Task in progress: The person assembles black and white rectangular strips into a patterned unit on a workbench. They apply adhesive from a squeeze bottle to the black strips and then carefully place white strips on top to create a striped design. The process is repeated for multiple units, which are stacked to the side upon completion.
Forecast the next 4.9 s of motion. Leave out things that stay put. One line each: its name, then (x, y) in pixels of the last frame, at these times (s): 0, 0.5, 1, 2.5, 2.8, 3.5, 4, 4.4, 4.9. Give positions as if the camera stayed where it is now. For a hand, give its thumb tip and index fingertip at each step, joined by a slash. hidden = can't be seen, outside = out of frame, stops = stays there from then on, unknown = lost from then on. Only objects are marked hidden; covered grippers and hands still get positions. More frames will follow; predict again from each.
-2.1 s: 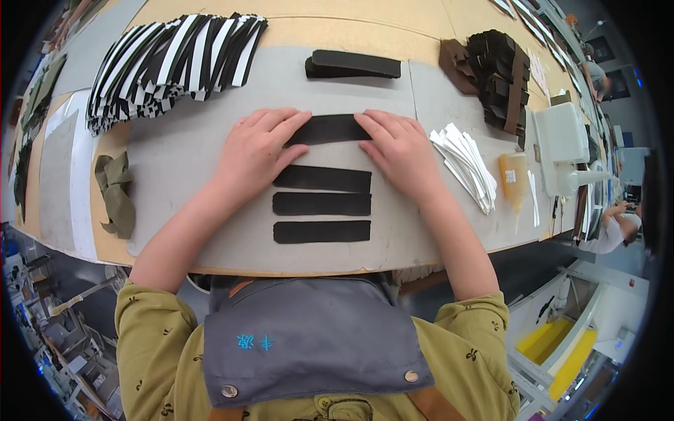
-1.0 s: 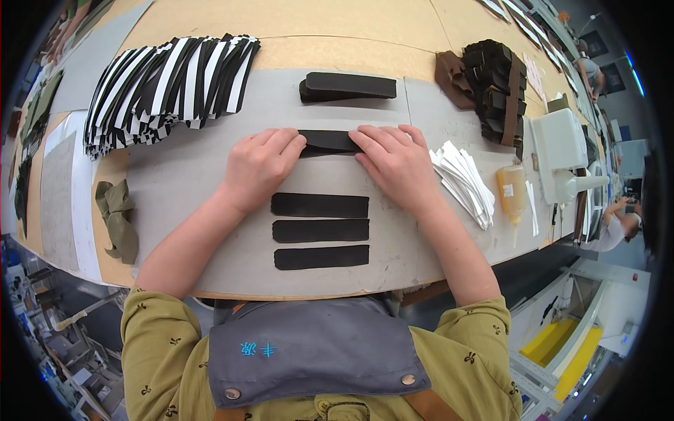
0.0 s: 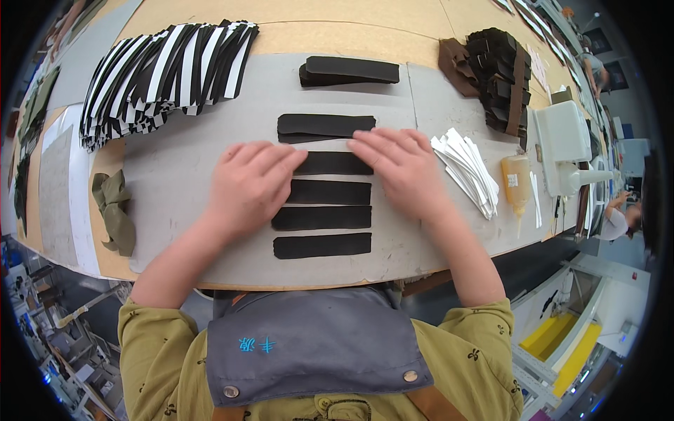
amber glue squeeze bottle: (515, 180) (515, 180) (508, 173) (441, 295) (437, 301) (428, 300) (425, 299) (434, 294) (417, 298)
left hand: (283, 174)/(300, 148) (298, 141)/(308, 111) (297, 217)/(312, 168) (285, 285)/(290, 244) (276, 283)/(277, 253) stops
right hand: (382, 163)/(356, 143) (362, 132)/(354, 110) (499, 172)/(521, 152) (432, 320)/(442, 247) (422, 340)/(452, 254) (398, 321)/(436, 256) (392, 320)/(432, 257) (419, 318)/(442, 251) (394, 320)/(419, 254)

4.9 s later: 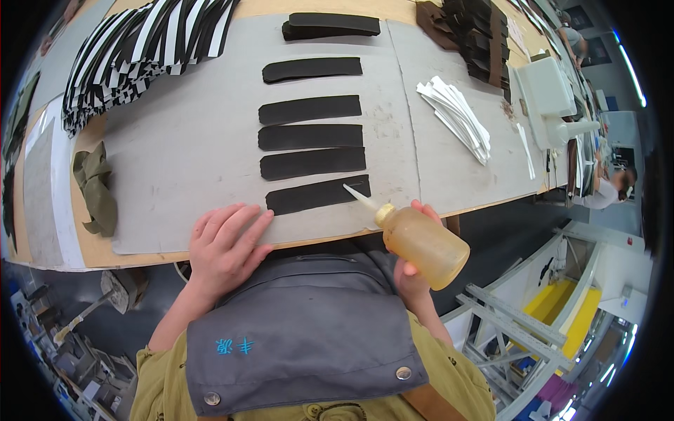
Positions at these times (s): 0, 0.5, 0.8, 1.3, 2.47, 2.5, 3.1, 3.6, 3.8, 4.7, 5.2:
amber glue squeeze bottle: (424, 245) (385, 248) (359, 258) (402, 264) (377, 253) (375, 253) (378, 271) (426, 262) (417, 253) (401, 243) (361, 256)
right hand: (404, 271)/(419, 203) (351, 289)/(377, 203) (321, 291)/(344, 212) (363, 297)/(399, 221) (342, 296)/(364, 208) (340, 296)/(359, 209) (339, 304)/(367, 230) (378, 290)/(425, 219) (387, 287)/(416, 207) (384, 290)/(390, 196) (337, 308)/(351, 209)

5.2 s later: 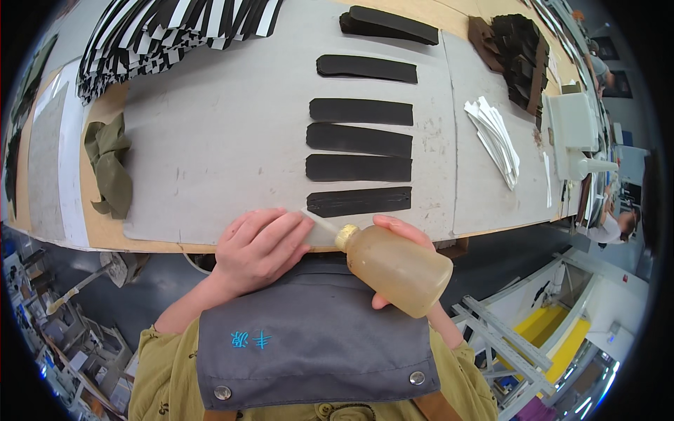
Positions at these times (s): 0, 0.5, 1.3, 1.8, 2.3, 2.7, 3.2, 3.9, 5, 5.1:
amber glue squeeze bottle: (397, 268) (489, 232) (465, 241) (432, 239) (390, 248) (467, 250) (451, 245) (440, 217) (462, 223) (455, 220)
left hand: (298, 242)/(309, 220) (296, 219)/(303, 175) (293, 219)/(299, 178) (292, 217)/(302, 180) (293, 218)/(304, 181) (288, 217)/(299, 182) (289, 215)/(301, 183) (291, 214)/(303, 174) (288, 186)/(299, 152) (288, 187)/(301, 153)
right hand: (364, 316)/(393, 221) (492, 263)/(484, 196) (443, 262)/(470, 203) (398, 269)/(430, 191) (342, 280)/(388, 195) (431, 274)/(469, 208) (418, 272)/(452, 202) (434, 257)/(424, 171) (436, 240)/(459, 186) (428, 240)/(456, 182)

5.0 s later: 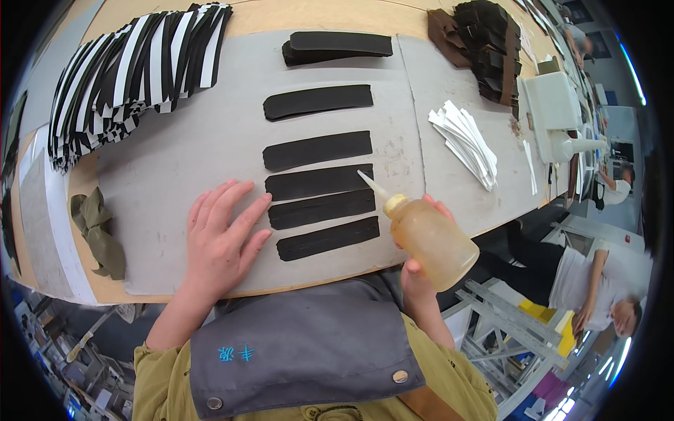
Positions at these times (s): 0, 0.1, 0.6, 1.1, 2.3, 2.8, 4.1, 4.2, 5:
amber glue squeeze bottle: (433, 242) (423, 242) (361, 245) (447, 240) (402, 220) (453, 199) (351, 224) (363, 225) (420, 202)
left hand: (259, 231)/(263, 198) (260, 232)/(264, 199) (262, 230)/(268, 201) (257, 230)/(265, 202) (262, 230)/(266, 198) (258, 208)/(263, 168) (258, 206)/(265, 172) stops
right hand: (404, 268)/(431, 199) (394, 271)/(425, 197) (323, 288)/(358, 191) (429, 266)/(446, 197) (408, 254)/(399, 171) (446, 218)/(446, 169) (307, 258)/(350, 172) (316, 256)/(363, 174) (398, 231)/(416, 168)

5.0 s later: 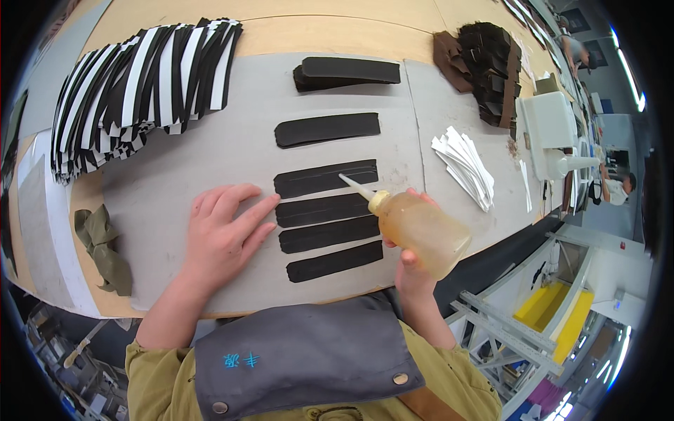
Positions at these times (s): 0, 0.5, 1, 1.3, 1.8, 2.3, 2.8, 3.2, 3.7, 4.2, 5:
amber glue squeeze bottle: (423, 232) (367, 237) (512, 206) (519, 190) (521, 181) stops
small bunch of white strips: hidden hidden hidden hidden hidden (461, 190) (466, 179) (481, 192) (369, 260) (316, 277) (291, 305)
single white strip: hidden hidden hidden hidden hidden hidden hidden hidden (381, 250) (367, 256) (340, 278)
left hand: (263, 225)/(272, 199) (262, 224)/(272, 200) (252, 220)/(262, 190) (244, 213)/(240, 169) (243, 203)/(242, 178) (238, 197)/(237, 175) (232, 196)/(234, 175) (215, 192)/(217, 167) (372, 283)/(371, 237) (322, 269)/(341, 251) (277, 304)/(288, 295)
right hand: (401, 257)/(418, 193) (329, 272)/(357, 188) (529, 212)/(498, 179) (513, 178)/(532, 171) (436, 169)/(469, 142) (449, 188)/(468, 169) (464, 177)/(466, 178) (481, 186)/(473, 187) (377, 276)/(361, 262) (374, 276)/(361, 268) (340, 283)/(345, 278)

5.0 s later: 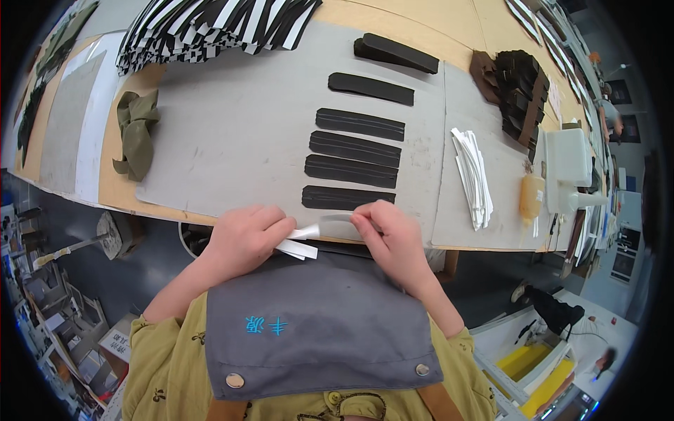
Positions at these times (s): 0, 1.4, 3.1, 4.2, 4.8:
small bunch of white strips: (293, 240) (295, 229) (331, 240) (339, 246) (294, 242)
single white strip: (350, 219) (334, 201) (347, 199) stops
left hand: (279, 236)/(294, 227) (277, 226)/(306, 200) (314, 232)/(345, 214) (329, 233)/(363, 217) (284, 233)/(307, 208)
right hand: (348, 222)/(354, 221) (330, 200)/(341, 204) (394, 219)/(405, 213) (384, 229)/(389, 213) (317, 235)/(321, 198)

